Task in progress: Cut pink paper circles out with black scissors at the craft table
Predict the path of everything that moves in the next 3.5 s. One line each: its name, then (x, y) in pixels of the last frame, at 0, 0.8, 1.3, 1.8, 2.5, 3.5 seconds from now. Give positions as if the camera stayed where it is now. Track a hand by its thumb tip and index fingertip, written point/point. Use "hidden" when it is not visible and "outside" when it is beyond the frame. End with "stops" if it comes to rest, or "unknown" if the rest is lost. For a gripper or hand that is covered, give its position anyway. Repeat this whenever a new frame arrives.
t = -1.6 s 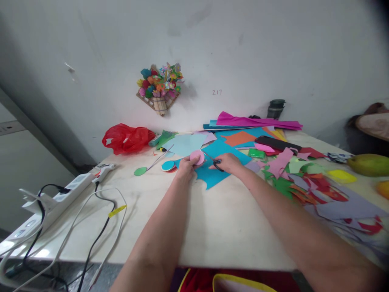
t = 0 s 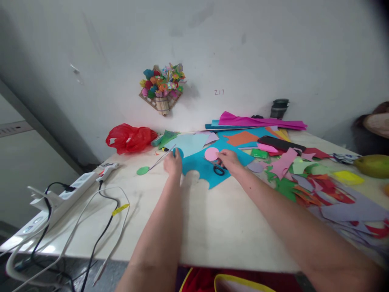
pink paper circle: (211, 154) (211, 155) (216, 148) (217, 149) (220, 150) (211, 165)
bright blue paper sheet: (218, 161) (218, 161) (218, 161) (218, 161) (216, 160) (224, 154)
blue paper circle: (178, 153) (169, 166) stops
left hand: (177, 149)/(179, 155) (207, 164)/(203, 162) (210, 160)/(208, 162) (217, 158)/(216, 160) (201, 162)/(195, 156) unknown
right hand: (216, 153)/(217, 158) (216, 155)/(216, 158) (220, 149)/(221, 152) (222, 147)/(221, 150) (225, 149)/(224, 154) (215, 162)/(215, 166)

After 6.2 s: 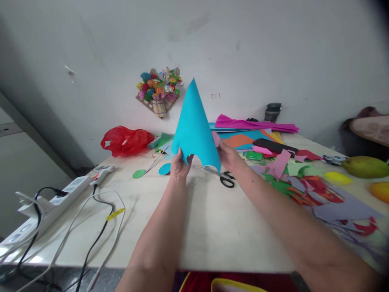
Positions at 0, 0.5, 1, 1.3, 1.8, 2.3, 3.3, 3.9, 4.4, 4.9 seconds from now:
pink paper circle: (216, 139) (229, 141) (204, 160) (203, 160) (203, 161) (203, 161) (203, 162) (202, 161) (204, 159) (207, 160)
bright blue paper sheet: (194, 130) (220, 143) (217, 151) (217, 151) (217, 151) (218, 152) (217, 151) (213, 149) (216, 150) (217, 151)
left hand: (181, 146)/(183, 142) (201, 159)/(198, 153) (199, 160)/(201, 154) (198, 160)/(202, 155) (198, 159)/(203, 155) (202, 159)/(202, 156) (203, 160)/(202, 155) (201, 160)/(199, 155) (205, 160)/(203, 156) (208, 160)/(206, 157)
right hand: (217, 140)/(214, 144) (232, 142)/(231, 146) (209, 160)/(209, 162) (208, 160)/(209, 163) (208, 161)/(208, 167) (207, 162)/(208, 167) (207, 159)/(210, 165) (213, 156)/(211, 156) (214, 151)/(215, 156) (211, 156)/(217, 161)

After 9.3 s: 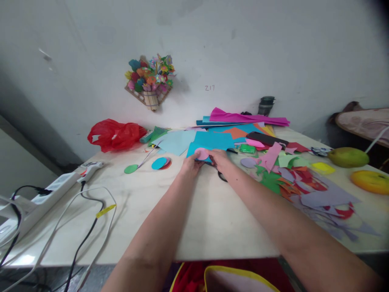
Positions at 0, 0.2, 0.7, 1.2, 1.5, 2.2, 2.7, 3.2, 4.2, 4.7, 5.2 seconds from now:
pink paper circle: (202, 154) (202, 154) (202, 154) (202, 154) (202, 154) (202, 154) (202, 154) (201, 153) (197, 153) (195, 152) (194, 151)
black-handled scissors: (220, 174) (220, 174) (220, 174) (220, 174) (220, 174) (220, 174) (220, 174) (220, 174) (218, 169) (223, 164) (229, 156)
bright blue paper sheet: (211, 143) (211, 143) (212, 143) (211, 143) (211, 143) (211, 143) (211, 143) (210, 143) (207, 142) (205, 141) (204, 140)
left hand: (200, 151)/(199, 150) (202, 153)/(199, 151) (202, 152)/(199, 153) (203, 153)/(200, 153) (202, 152)/(200, 153) (202, 153)/(199, 153) (201, 152)/(199, 151) (200, 151)/(198, 150) (196, 150)/(194, 149) (194, 149)/(192, 148) (192, 149)/(189, 147)
right hand: (205, 150)/(211, 154) (205, 150)/(212, 154) (206, 150)/(210, 153) (205, 150)/(212, 154) (205, 151)/(212, 154) (205, 150)/(211, 153) (204, 150)/(211, 155) (204, 150)/(210, 154) (224, 172)/(219, 169) (226, 169)/(223, 167) (224, 158)/(229, 161)

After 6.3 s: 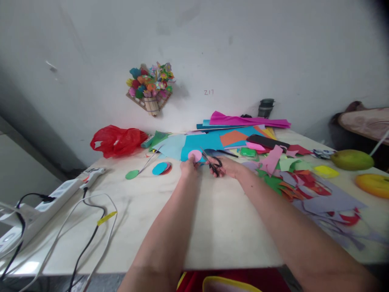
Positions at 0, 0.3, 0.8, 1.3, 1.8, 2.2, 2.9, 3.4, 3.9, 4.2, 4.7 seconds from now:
right hand: (206, 156)/(207, 164) (205, 157)/(205, 165) (203, 157)/(204, 165) (202, 159)/(203, 165) (201, 159)/(204, 166) (202, 160)/(205, 166) (202, 161)/(207, 166) (203, 162)/(208, 166) (204, 164)/(209, 167) stops

